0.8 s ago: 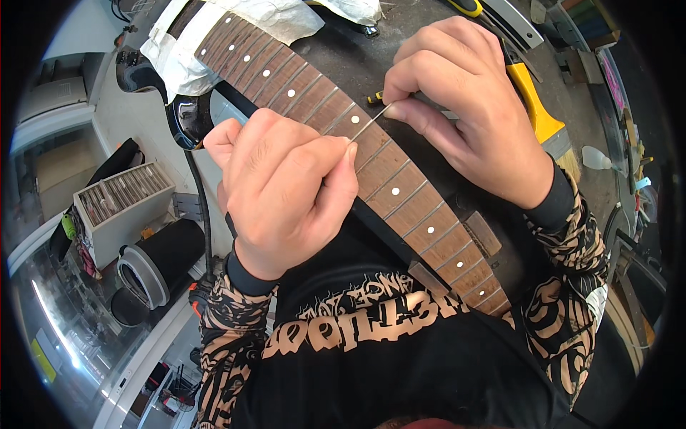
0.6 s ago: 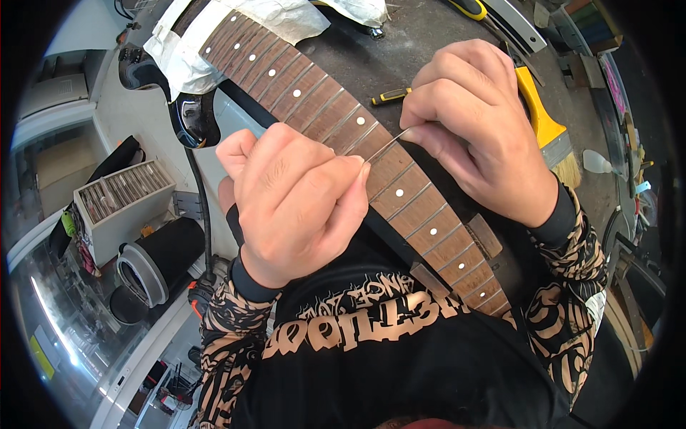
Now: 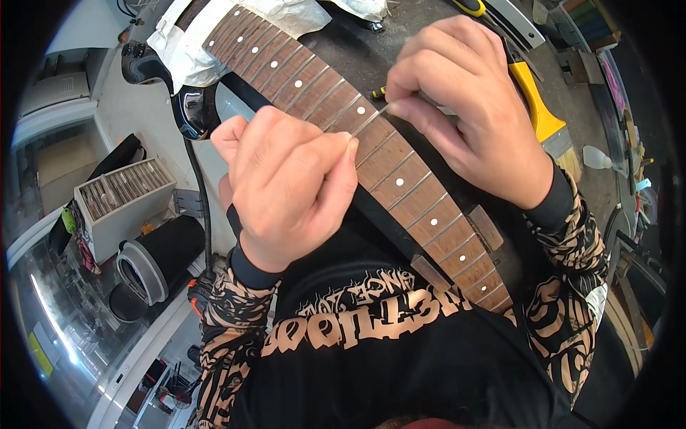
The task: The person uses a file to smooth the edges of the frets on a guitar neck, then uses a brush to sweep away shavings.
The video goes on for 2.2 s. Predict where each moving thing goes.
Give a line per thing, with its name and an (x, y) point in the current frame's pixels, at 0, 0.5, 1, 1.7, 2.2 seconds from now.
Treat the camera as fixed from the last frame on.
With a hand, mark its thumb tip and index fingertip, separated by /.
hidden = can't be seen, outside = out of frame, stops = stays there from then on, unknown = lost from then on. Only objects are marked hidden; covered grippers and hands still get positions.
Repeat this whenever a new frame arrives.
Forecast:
thin metal fret file: (369, 122) (378, 142) (376, 143) (363, 136) (374, 154)
left hand: (344, 147)/(343, 144) (349, 162)/(349, 160) (343, 163)/(349, 163) (342, 159)/(340, 149) (342, 165)/(349, 163)
right hand: (407, 107)/(407, 97) (410, 123)/(413, 112) (407, 125)/(407, 109) (392, 120)/(390, 108) (403, 134)/(400, 123)

